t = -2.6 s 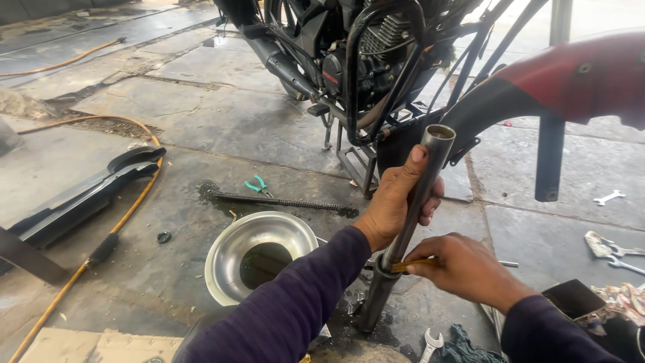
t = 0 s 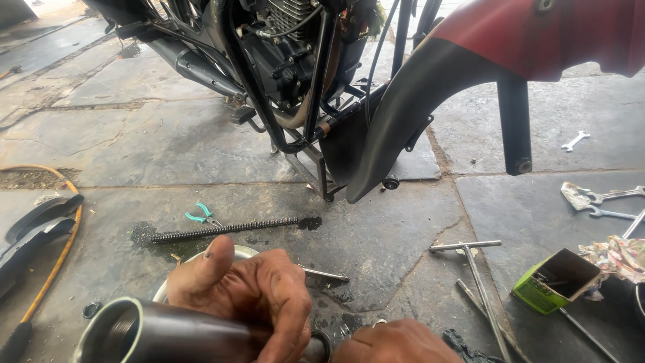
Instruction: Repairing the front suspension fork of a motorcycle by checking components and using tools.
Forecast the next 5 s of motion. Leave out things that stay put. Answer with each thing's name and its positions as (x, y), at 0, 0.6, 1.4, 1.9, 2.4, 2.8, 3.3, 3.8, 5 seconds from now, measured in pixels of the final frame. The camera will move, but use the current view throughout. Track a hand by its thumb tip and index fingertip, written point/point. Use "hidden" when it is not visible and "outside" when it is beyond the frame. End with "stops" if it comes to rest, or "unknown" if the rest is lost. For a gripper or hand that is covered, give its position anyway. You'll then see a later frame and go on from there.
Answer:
chrome and black motorcycle fork leg: hidden (230, 330) (268, 330) (301, 294) (320, 228) (325, 229) (338, 237) (335, 236) (389, 185)
yellow utility knife: hidden hidden hidden (392, 329) (402, 311) (383, 290) (405, 297) (418, 317) hidden
right hand: outside outside/(343, 359) outside (408, 342)/(405, 331) (416, 321)/(418, 314) (393, 304)/(388, 285) (407, 309)/(397, 289) (421, 324)/(408, 304) (395, 305)/(401, 300)

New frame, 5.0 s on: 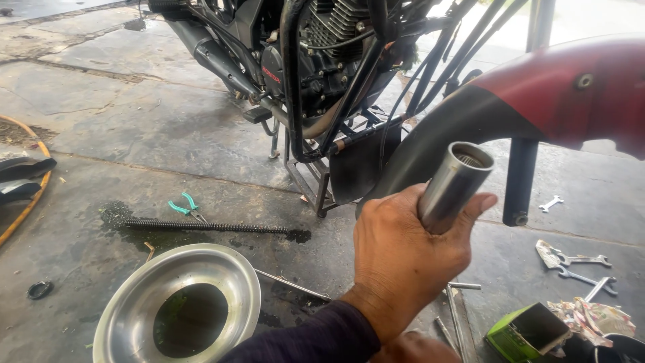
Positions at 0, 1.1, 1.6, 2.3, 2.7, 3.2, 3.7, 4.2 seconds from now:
chrome and black motorcycle fork leg: (435, 217) (389, 259) (385, 266) (395, 232) (374, 218) (376, 224) (365, 226) (366, 227)
yellow utility knife: hidden (427, 308) (423, 272) (473, 202) (466, 203) (450, 211) (478, 200) (446, 219)
thin wire retaining ring: hidden hidden hidden (417, 202) (403, 199) (388, 194) (373, 190) (373, 188)
left hand: (493, 204)/(451, 228) (380, 339)/(376, 283) (360, 331)/(361, 288) (420, 207)/(419, 185) (396, 190)/(381, 177) (404, 202)/(379, 191) (399, 188)/(376, 190) (400, 189)/(371, 196)
right hand: (382, 333)/(388, 329) (439, 325)/(440, 316) (392, 283)/(391, 265) (458, 198)/(434, 218) (454, 201)/(430, 226) (434, 212)/(414, 236) (460, 196)/(439, 215) (428, 221)/(415, 238)

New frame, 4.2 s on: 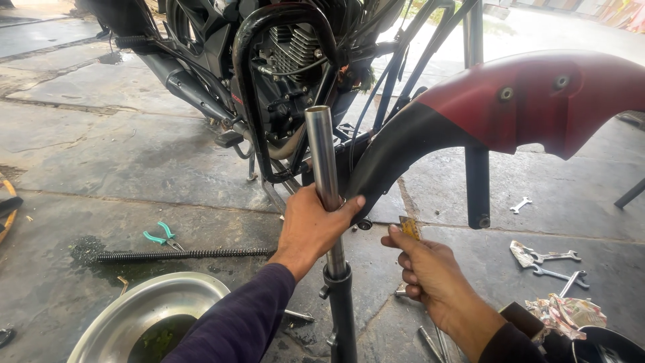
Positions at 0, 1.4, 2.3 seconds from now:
chrome and black motorcycle fork leg: (334, 242) (350, 244) (382, 258)
yellow utility knife: (409, 228) (391, 241) (404, 258)
left hand: (362, 203)/(338, 213) (385, 230)/(355, 218) (388, 278)/(407, 242)
right hand: (392, 232)/(384, 249) (369, 254)/(387, 267) (382, 268)/(392, 273)

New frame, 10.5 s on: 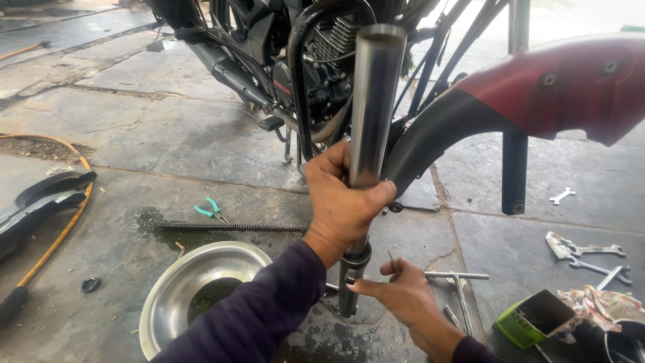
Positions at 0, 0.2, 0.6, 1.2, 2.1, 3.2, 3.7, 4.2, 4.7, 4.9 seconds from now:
chrome and black motorcycle fork leg: (363, 187) (349, 205) (350, 228) (344, 239) (361, 245) (373, 254) (394, 257) (366, 243) (357, 240) (352, 241)
yellow utility knife: (393, 262) (408, 250) (429, 223) (411, 169) hidden (418, 295) outside stops
thin wire retaining ring: (369, 186) hidden hidden hidden hidden (353, 288) (350, 283) (347, 277) (341, 275) (338, 275)
left hand: (388, 182)/(372, 176) (373, 188)/(353, 190) (374, 200)/(356, 200) (386, 221)/(351, 198) (364, 287)/(351, 240) (355, 299)/(354, 267) (370, 304)/(369, 274) (354, 299)/(347, 265) (354, 296)/(335, 267) (352, 296)/(334, 261)
right hand: (353, 285)/(383, 275) (370, 272)/(393, 265) (386, 244)/(407, 233) (369, 172)/(384, 172) (351, 246)/(367, 234) (424, 311)/(423, 311) (370, 305)/(374, 288) (359, 285)/(360, 271) (358, 279)/(355, 275) (357, 280)/(352, 273)

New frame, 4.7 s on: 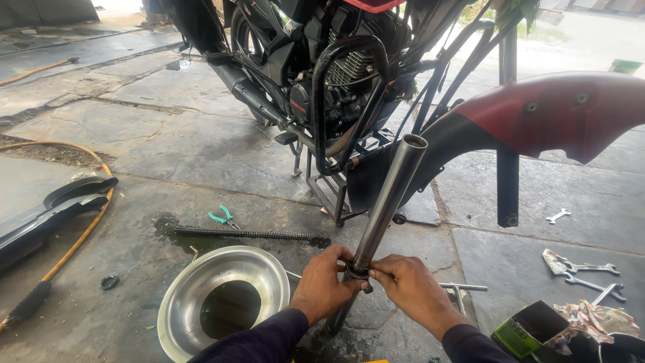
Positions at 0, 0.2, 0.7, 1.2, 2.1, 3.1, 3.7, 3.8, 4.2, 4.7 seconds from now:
chrome and black motorcycle fork leg: (371, 238) (366, 239) (373, 241) (385, 242) (370, 240) (379, 235) (378, 235) (379, 234) (385, 233) (379, 235)
left hand: (368, 288)/(351, 262) (367, 288)/(349, 257) (369, 292)/(351, 263) (370, 291)/(354, 263) (363, 285)/(346, 258) (365, 286)/(348, 257) (361, 277)/(350, 255) stops

